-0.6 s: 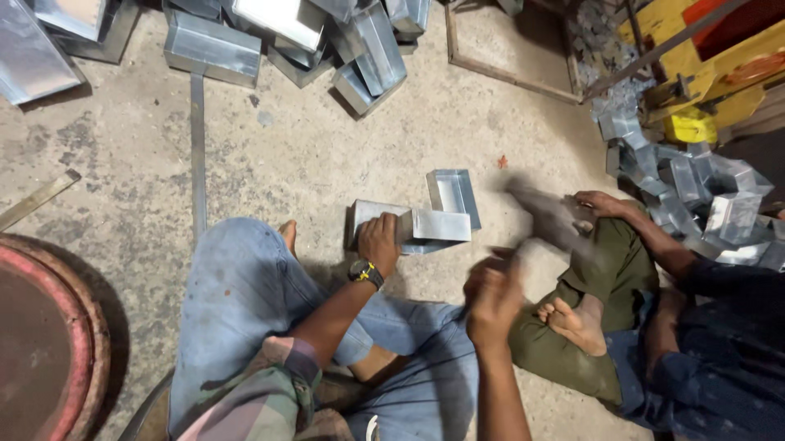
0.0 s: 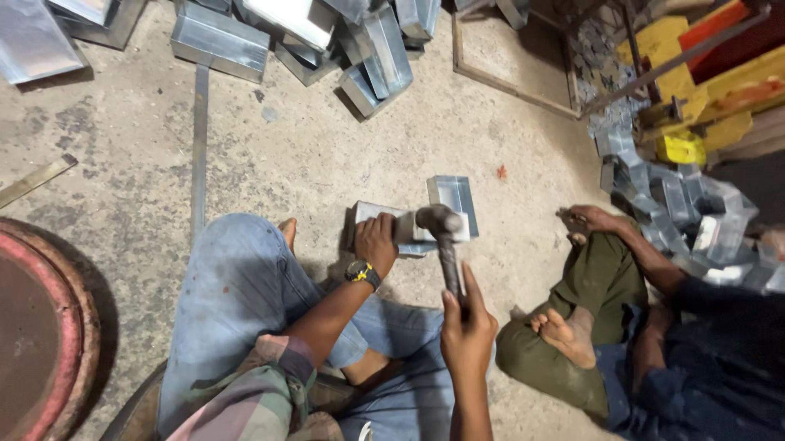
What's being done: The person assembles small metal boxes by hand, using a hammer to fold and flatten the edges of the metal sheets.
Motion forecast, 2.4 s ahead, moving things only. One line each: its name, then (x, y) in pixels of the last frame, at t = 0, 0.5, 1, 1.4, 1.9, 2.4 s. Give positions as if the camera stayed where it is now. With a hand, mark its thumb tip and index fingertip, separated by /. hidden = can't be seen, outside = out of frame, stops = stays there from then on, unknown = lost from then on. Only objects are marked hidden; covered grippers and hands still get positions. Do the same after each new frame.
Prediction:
ball-peen hammer: (445, 249) (470, 236) (400, 237) (397, 234) (403, 243) (484, 254)
shiny folded sheet-metal box: (424, 233) (409, 242) (386, 260) (392, 256) (389, 260) (391, 226)
left hand: (389, 237)/(391, 218) (380, 239)/(376, 230) (369, 247)/(362, 253) (372, 248)/(365, 255) (373, 241)/(366, 248) (394, 217)/(398, 210)
right hand: (448, 294)/(463, 263) (459, 278)/(477, 253) (398, 273)/(410, 248) (399, 273)/(409, 249) (397, 273)/(409, 249) (467, 293)/(485, 271)

